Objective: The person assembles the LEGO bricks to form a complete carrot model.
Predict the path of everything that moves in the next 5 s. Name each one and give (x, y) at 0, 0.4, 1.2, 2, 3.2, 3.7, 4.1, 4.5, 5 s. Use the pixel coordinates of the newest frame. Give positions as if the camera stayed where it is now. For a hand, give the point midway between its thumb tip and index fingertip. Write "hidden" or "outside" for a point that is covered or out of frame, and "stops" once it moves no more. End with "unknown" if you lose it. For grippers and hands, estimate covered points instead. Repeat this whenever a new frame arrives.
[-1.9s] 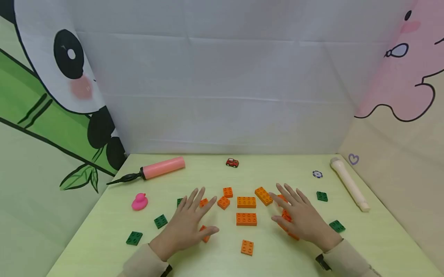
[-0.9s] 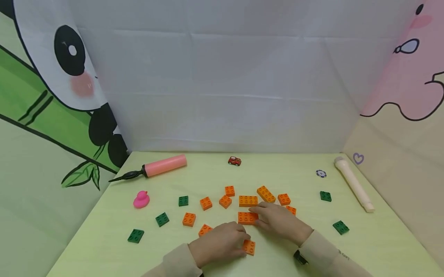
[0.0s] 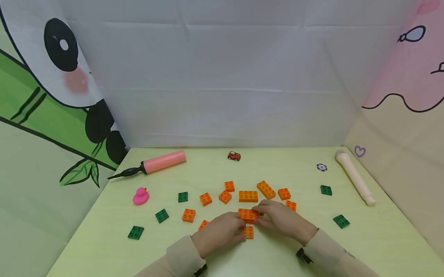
long orange brick: (248, 215) (250, 221) (247, 231) stops
long yellow-orange brick: (266, 189) (266, 189) (266, 189) (266, 189) (266, 189) (265, 189) (265, 190) (267, 194) (265, 222)
left hand: (239, 235) (236, 224) (237, 231) stops
right hand: (247, 216) (248, 221) (247, 232) (246, 229) (249, 209) (261, 189) (260, 191) (262, 196) (261, 223)

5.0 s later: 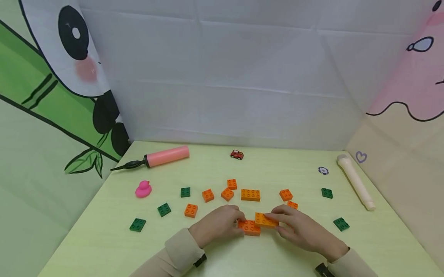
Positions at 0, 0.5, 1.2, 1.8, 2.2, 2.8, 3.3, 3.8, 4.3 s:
left hand: (239, 227) (239, 228) (239, 228) (239, 228) (239, 229) (242, 223) (249, 191) (246, 194) (248, 196)
right hand: (263, 221) (261, 226) (255, 226) (253, 226) (253, 227) (255, 226) (253, 225) stops

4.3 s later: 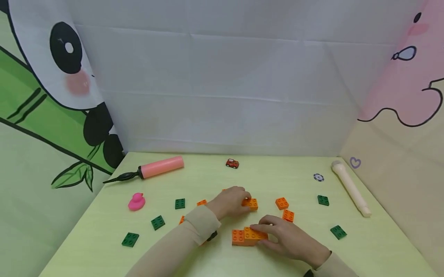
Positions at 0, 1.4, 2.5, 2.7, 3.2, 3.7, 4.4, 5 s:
long yellow-orange brick: (250, 204) (233, 234) stops
small orange square brick: hidden hidden hidden hidden (294, 230) (294, 229) (278, 224) (264, 230)
left hand: (244, 204) (231, 233) stops
right hand: (247, 235) (248, 235) (247, 235) (248, 234) (276, 224) (279, 228) (267, 225) (252, 230)

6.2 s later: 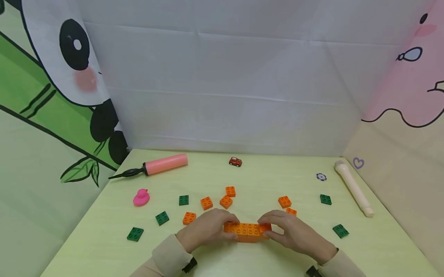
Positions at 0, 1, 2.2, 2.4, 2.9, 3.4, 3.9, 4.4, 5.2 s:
small orange square brick: hidden hidden (286, 222) (286, 221) (277, 210) (258, 226) stops
right hand: (254, 228) (256, 226) (276, 219) (276, 222) (267, 212) (248, 226) (249, 230) stops

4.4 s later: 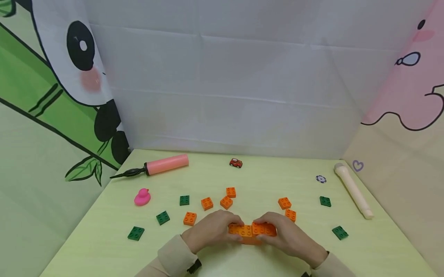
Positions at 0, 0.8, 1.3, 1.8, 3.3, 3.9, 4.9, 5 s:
small orange square brick: (190, 219) (190, 219) (190, 219) (190, 219) (198, 215) (242, 221) (246, 227) (246, 226)
left hand: (237, 232) (237, 233) (237, 233) (226, 227) (196, 214) (238, 222) (242, 227) (242, 227)
right hand: (248, 230) (249, 230) (258, 229) stops

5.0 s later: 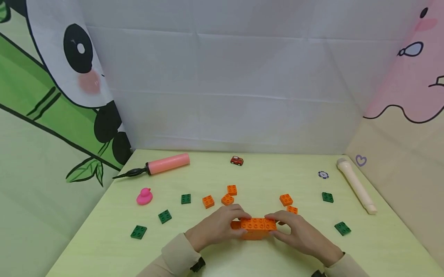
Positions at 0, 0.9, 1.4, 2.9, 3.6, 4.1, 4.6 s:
small orange square brick: (206, 230) (206, 230) (206, 230) (235, 221) stops
left hand: (243, 225) (241, 224) (208, 228) (232, 221) (232, 223) stops

